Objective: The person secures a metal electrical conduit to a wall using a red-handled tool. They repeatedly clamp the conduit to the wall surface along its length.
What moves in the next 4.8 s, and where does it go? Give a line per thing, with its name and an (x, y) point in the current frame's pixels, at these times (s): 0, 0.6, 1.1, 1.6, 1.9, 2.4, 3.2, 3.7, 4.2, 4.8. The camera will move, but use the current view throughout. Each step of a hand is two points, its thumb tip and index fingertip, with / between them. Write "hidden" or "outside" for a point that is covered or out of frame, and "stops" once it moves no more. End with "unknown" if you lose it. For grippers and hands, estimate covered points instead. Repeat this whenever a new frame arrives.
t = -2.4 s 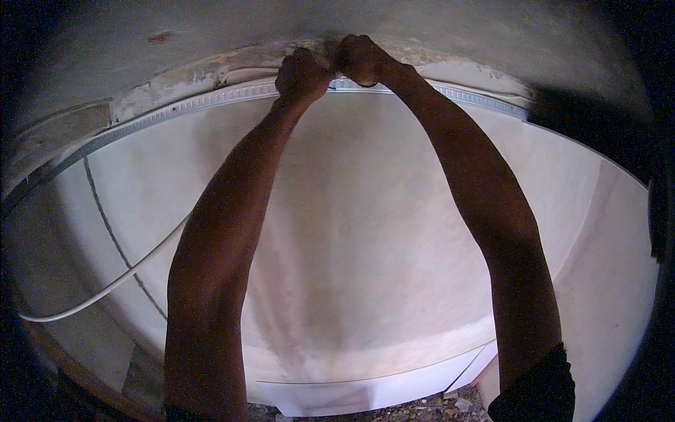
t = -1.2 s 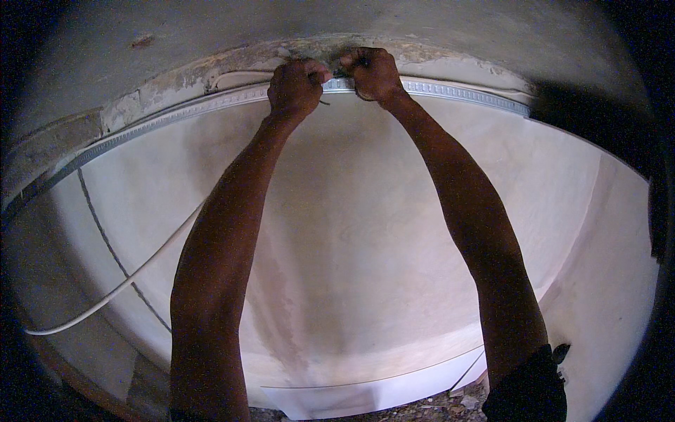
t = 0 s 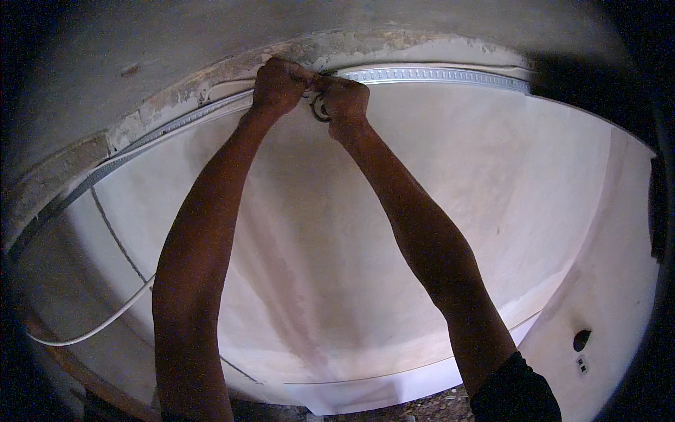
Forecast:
black electrical tape roll: (321, 108) (313, 113) (300, 111) (351, 87) (353, 73) (349, 69) (353, 84) hidden hidden (348, 70)
white electrical cable: (111, 319) (106, 324) (94, 334) (104, 321) (110, 318) (112, 319) (119, 314) (114, 318) (111, 324) (119, 315)
left hand: (308, 80)/(307, 80) (302, 82)/(305, 81) (303, 75)/(305, 71) (308, 73)/(304, 79) (312, 74)/(310, 74) (304, 76)/(300, 73) (310, 65)/(304, 64) (310, 67)/(304, 69) (319, 70)/(310, 75) (310, 73)/(302, 58)
right hand: (315, 84)/(316, 83) (316, 84)/(312, 84) (313, 80)/(308, 81) (321, 66)/(324, 63) (322, 69)/(321, 68) (318, 75)/(312, 71) (319, 67)/(314, 67) (335, 89)/(319, 71) (351, 69)/(348, 67) (322, 62)/(323, 60)

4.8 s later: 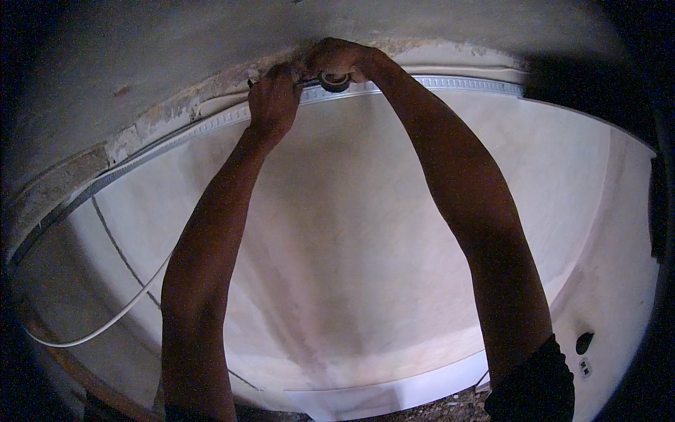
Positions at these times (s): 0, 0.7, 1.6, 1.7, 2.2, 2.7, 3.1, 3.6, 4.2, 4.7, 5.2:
black electrical tape roll: (334, 80) (339, 85) (320, 110) (319, 110) (324, 97) (328, 85) (330, 78) (327, 77) (327, 83) hidden hidden
white electrical cable: (116, 319) (121, 310) (113, 315) (112, 314) (113, 318) (118, 311) (125, 303) (123, 307) (128, 302) (114, 313) (109, 319)
left hand: (296, 85)/(288, 71) (299, 87)/(293, 83) (294, 79)/(293, 80) (295, 78)/(294, 79) (302, 86)/(297, 89) (292, 85)/(286, 77) (287, 83)/(284, 72) (286, 86)/(281, 75) (295, 88)/(287, 83) (296, 77)/(294, 82) (298, 75)/(286, 84)
right hand: (308, 74)/(310, 72) (307, 80)/(310, 77) (317, 76)/(313, 72) (318, 78)/(314, 73) (317, 117)/(304, 101) (322, 63)/(317, 57) (300, 75)/(296, 74) (295, 81)/(293, 82) (301, 83)/(303, 77) (313, 75)/(309, 71) (319, 115)/(309, 101)

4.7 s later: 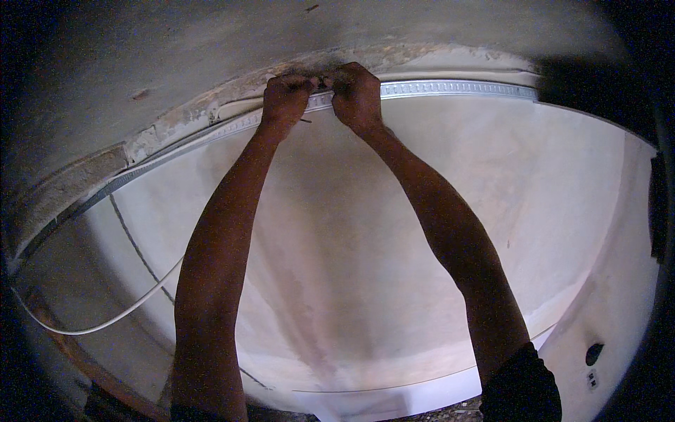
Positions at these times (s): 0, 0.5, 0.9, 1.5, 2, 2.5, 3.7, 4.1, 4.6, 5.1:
white electrical cable: (127, 311) (121, 317) (122, 318) (114, 320) (101, 333) (119, 319) (135, 307) stops
left hand: (315, 81)/(313, 86) (317, 79)/(306, 88) (324, 98)/(316, 98) (321, 88)/(314, 89) (308, 73)/(302, 79) (314, 85)/(314, 85) (329, 93)/(320, 96) (322, 89)/(316, 91) (322, 96)/(319, 95) (318, 94)/(318, 88)
right hand: (332, 80)/(328, 76) (339, 122)/(329, 108) (332, 130)/(324, 118) (343, 125)/(333, 111) (303, 210)/(292, 200) (345, 157)/(357, 162) (333, 93)/(336, 89) (332, 85)/(336, 76) (345, 60)/(346, 56) (332, 84)/(333, 81)

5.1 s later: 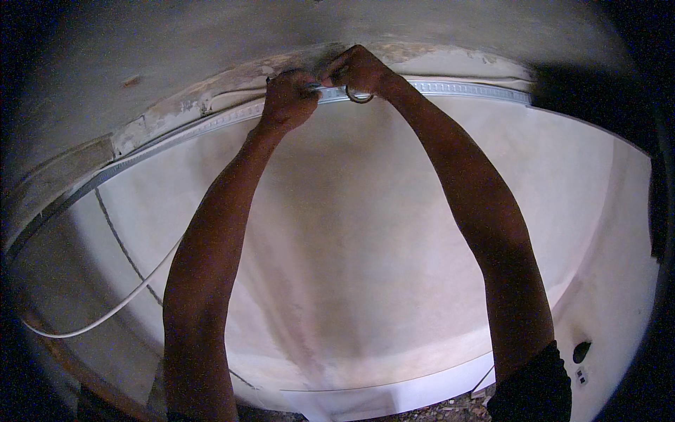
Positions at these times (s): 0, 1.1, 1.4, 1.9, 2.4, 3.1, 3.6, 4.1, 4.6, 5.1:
black electrical tape roll: (360, 93) (341, 89) (331, 91) (371, 108) hidden hidden (395, 164) (418, 346) (402, 403) hidden
white electrical cable: (121, 304) (130, 296) (130, 297) (134, 295) (144, 276) (162, 257) (159, 264) (131, 294) hidden hidden
left hand: (312, 91)/(312, 85) (307, 87)/(312, 85) (301, 88)/(306, 86) (310, 86)/(313, 83) (319, 87)/(320, 80) (322, 85)/(320, 85) (311, 91)/(310, 81) (282, 108)/(285, 88) (354, 347)/(340, 335) outside
right hand: (326, 82)/(327, 79) (311, 71)/(328, 64) (308, 73)/(324, 64) (348, 87)/(347, 86) (353, 76)/(343, 70) (314, 89)/(323, 78) (362, 142)/(372, 137) (397, 328)/(394, 337) (390, 401)/(390, 399) outside

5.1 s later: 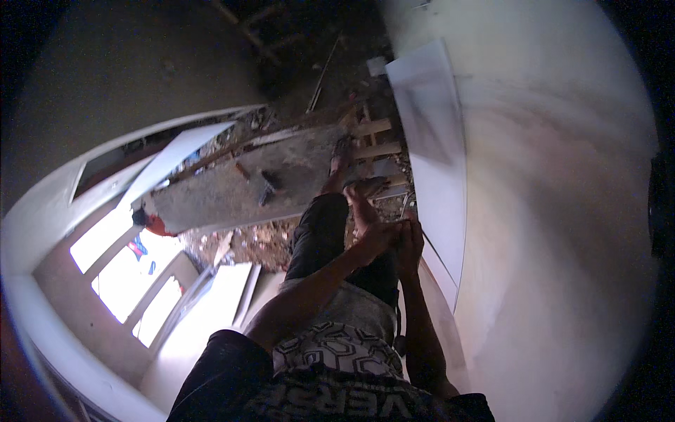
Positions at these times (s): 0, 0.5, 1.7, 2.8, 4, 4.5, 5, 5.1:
red-handled pincers: hidden hidden (398, 310) (531, 401) hidden hidden hidden hidden
left hand: (399, 228)/(406, 229) (326, 193)/(326, 199) (316, 195)/(312, 182) unknown
right hand: (404, 224)/(404, 214) (402, 284)/(404, 281) (398, 306)/(393, 306) (521, 406)/(529, 385) unknown

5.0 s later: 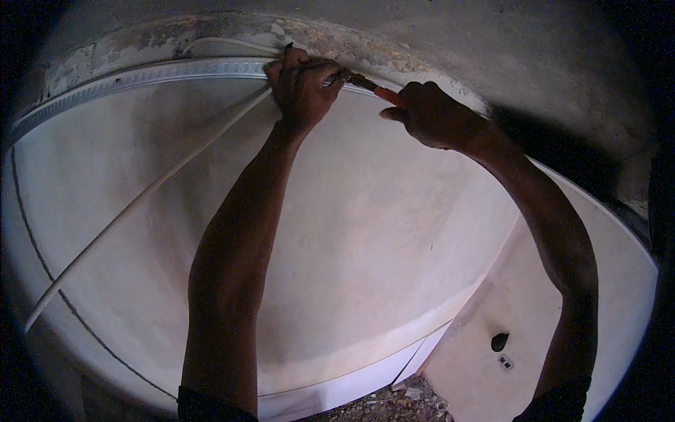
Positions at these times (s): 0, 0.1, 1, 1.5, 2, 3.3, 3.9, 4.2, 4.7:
red-handled pincers: (398, 100) (399, 109) (408, 126) (421, 126) (366, 141) (352, 154) (345, 207) (405, 190) (379, 123)
white electrical cable: (127, 207) (125, 208) (132, 205) (141, 197) (123, 205) (118, 206) (118, 210) (118, 201) (102, 216)
right hand: (382, 119)/(400, 111) (373, 125)/(399, 128) (371, 107)/(386, 126) (372, 111)/(392, 126) (359, 120)/(355, 139) (345, 153)/(338, 165) (347, 212)/(344, 224) (392, 195)/(395, 198) (372, 123)/(380, 132)

